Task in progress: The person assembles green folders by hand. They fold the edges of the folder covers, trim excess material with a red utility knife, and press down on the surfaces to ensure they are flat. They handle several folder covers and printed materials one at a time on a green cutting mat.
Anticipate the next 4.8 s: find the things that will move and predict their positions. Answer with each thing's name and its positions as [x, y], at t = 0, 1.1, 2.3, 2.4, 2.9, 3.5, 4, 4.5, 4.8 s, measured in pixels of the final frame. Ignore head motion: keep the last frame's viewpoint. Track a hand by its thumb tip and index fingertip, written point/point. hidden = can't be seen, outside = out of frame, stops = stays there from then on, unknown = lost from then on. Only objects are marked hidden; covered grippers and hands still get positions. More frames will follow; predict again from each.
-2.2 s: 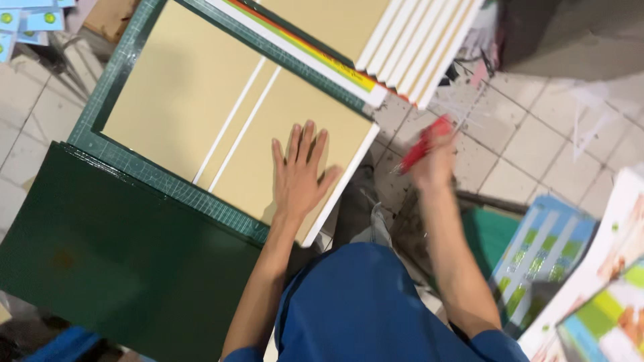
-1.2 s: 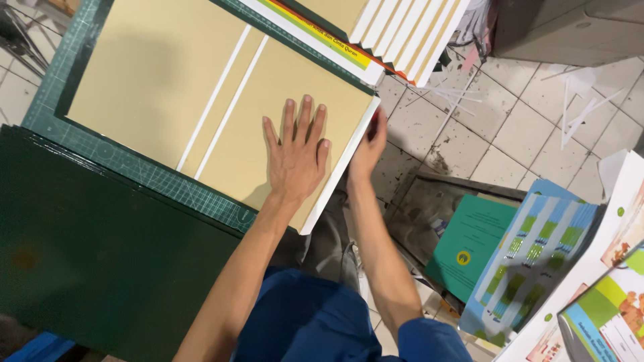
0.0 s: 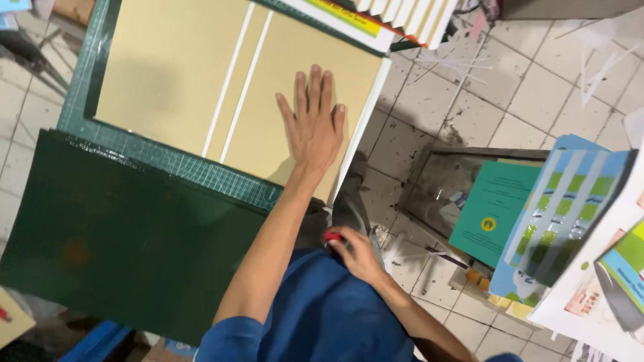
red utility knife: [334, 237] [370, 103] [363, 66] [364, 56] [363, 50] [359, 59] [347, 96] [353, 77] [354, 71]
green folder cover with tan lining: [238, 85] [219, 76] [218, 78] [218, 78] [218, 78] [218, 78] [214, 69] [211, 64] [212, 51]
left hand: [344, 105]/[325, 68] [347, 94]/[306, 69] [339, 87]/[308, 65] [338, 86]/[309, 64] [337, 86]/[308, 63] [338, 104]/[288, 83] [324, 106]/[285, 86] [321, 98]/[284, 78] [318, 129]/[271, 109]
right hand: [331, 241]/[329, 233] [374, 114]/[373, 98] [376, 72]/[377, 55] [371, 70]/[374, 57] [366, 65]/[373, 53] [364, 75]/[370, 62] [357, 93]/[359, 74] [362, 93]/[366, 81] [357, 88]/[362, 78]

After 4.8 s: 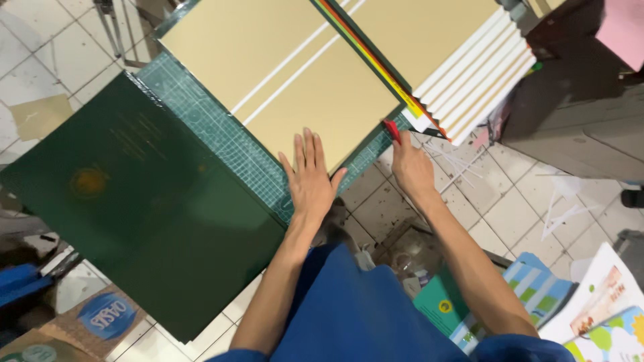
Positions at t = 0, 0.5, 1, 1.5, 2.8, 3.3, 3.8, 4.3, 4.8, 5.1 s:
red utility knife: [393, 132] [360, 164] [373, 138] [382, 142] [355, 161] [426, 106] [416, 109] [428, 117] [406, 135] [424, 119]
green folder cover with tan lining: [292, 68] [282, 74] [282, 74] [282, 74] [282, 74] [278, 71] [277, 105] [284, 95] stops
left hand: [348, 165]/[317, 133] [337, 165]/[313, 135] [334, 174]/[303, 141] [321, 188]/[287, 152] [316, 194]/[290, 154] [315, 192]/[287, 152] [330, 201]/[291, 174] [386, 143]/[352, 112] stops
right hand: [391, 146]/[397, 140] [374, 165]/[380, 157] [372, 156]/[380, 146] [373, 162]/[381, 156] [357, 181]/[362, 166] [425, 115]/[433, 111] [413, 118]/[416, 113] [426, 134]/[432, 123] [419, 136]/[422, 127] [425, 128]/[432, 123]

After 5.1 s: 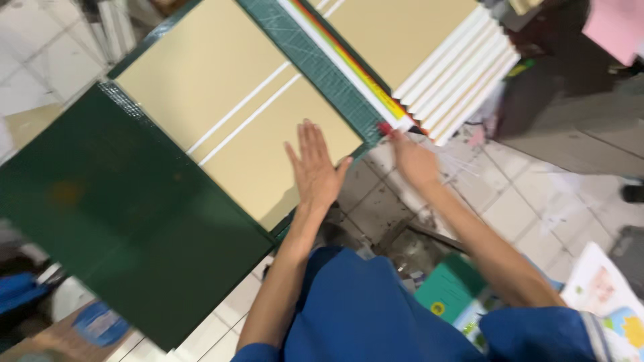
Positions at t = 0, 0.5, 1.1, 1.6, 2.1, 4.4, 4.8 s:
red utility knife: [387, 131] [354, 139] [277, 223] [246, 260] [349, 127] [502, 4] [484, 6]
green folder cover with tan lining: [245, 114] [236, 107] [217, 107] [214, 112] [214, 107] [170, 227] [170, 227]
green folder cover with tan lining: [377, 20] [377, 20] [377, 20] [377, 20] [377, 20] [377, 20] outside
left hand: [349, 154]/[313, 124] [315, 179]/[279, 138] [269, 205]/[246, 161] [257, 190]/[243, 161] [276, 208]/[238, 167] [243, 280]/[233, 275] [332, 259]/[325, 252]
right hand: [388, 140]/[396, 133] [363, 150]/[364, 132] [296, 230]/[295, 216] [270, 258]/[269, 242] [358, 134]/[364, 120] [489, 15]/[491, 2] [419, 10]/outside

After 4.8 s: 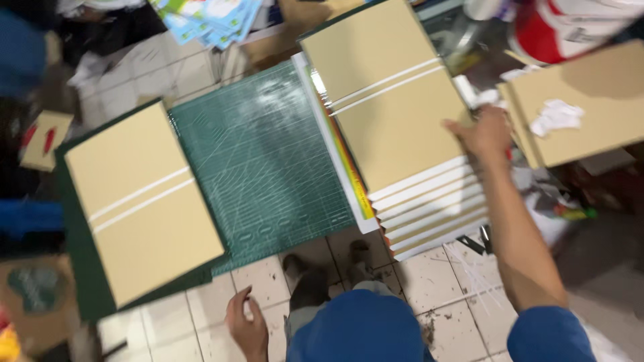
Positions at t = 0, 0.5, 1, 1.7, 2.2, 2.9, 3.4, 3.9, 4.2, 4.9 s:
green folder cover with tan lining: [387, 87] [359, 95] [274, 189] [265, 174] [268, 171] [273, 160] [280, 161] [283, 162] [277, 163] [271, 158]
left hand: [249, 299]/[247, 290] [272, 292]/[269, 280] [230, 270]/[221, 248] [236, 273]/[243, 270] [239, 270]/[246, 269] [241, 278]/[252, 270] [245, 277]/[253, 271] [248, 277]/[252, 276] [245, 281]/[247, 282] [231, 289]/[239, 285]
right hand: [449, 124]/[483, 114] [437, 117]/[444, 109] [350, 221]/[364, 215] [366, 238]/[357, 237] [363, 237]/[357, 238] [362, 232]/[356, 231] [365, 235]/[361, 234] [366, 236]/[361, 237] [367, 239]/[363, 238] [455, 191]/[445, 185]

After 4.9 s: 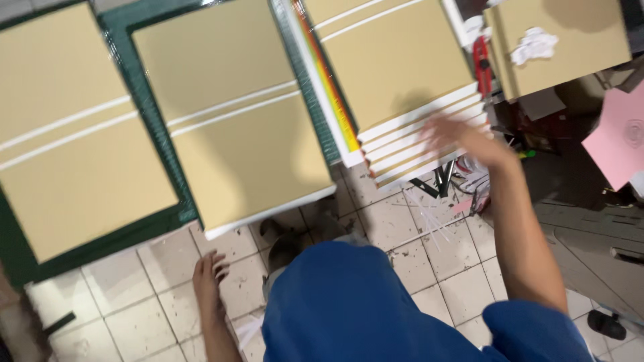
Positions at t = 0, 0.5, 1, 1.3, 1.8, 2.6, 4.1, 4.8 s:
red utility knife: [482, 66] [467, 133] [454, 191] [295, 246] [247, 230] [334, 192] [267, 296] [251, 198]
green folder cover with tan lining: [234, 109] [249, 87] [225, 116] [241, 100] [243, 99] [239, 106] [224, 107] [217, 85]
left hand: [208, 256]/[216, 251] [230, 217]/[224, 207] [266, 190]/[283, 165] [279, 188]/[295, 162] [287, 183]/[299, 161] [287, 184]/[303, 163] [266, 203]/[272, 165] [264, 177]/[263, 143]
right hand: [441, 127]/[429, 122] [426, 46]/[435, 39] [472, 208]/[483, 202] [315, 242]/[317, 232] [236, 229]/[252, 217] [328, 184]/[343, 181] [279, 293]/[288, 285] [258, 209]/[267, 196]

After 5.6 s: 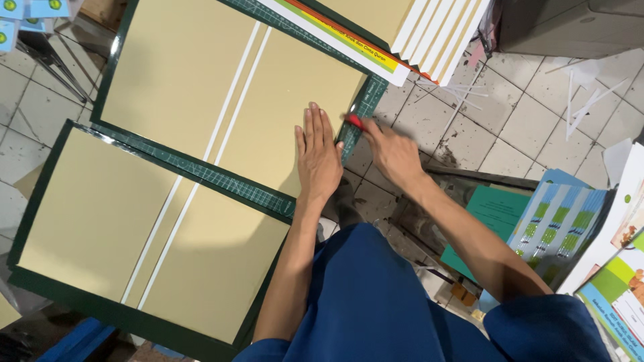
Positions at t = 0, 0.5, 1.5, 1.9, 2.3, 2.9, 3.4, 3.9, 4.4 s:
red utility knife: [357, 123] [373, 94] [350, 130] [338, 155] [336, 154] [342, 143] [336, 176] [310, 238] [337, 151]
left hand: [342, 142]/[321, 111] [337, 139]/[320, 110] [337, 154]/[305, 124] [325, 162]/[288, 136] [317, 166]/[281, 139] [307, 190]/[276, 162] [309, 202]/[279, 165] [297, 196]/[281, 166] [305, 202]/[274, 167]
right hand: [369, 134]/[367, 119] [378, 109]/[381, 95] [358, 142]/[362, 133] [351, 157]/[355, 145] [347, 159]/[351, 146] [346, 171]/[349, 161] [341, 186]/[348, 176] [320, 250]/[325, 239] [337, 174]/[343, 164]

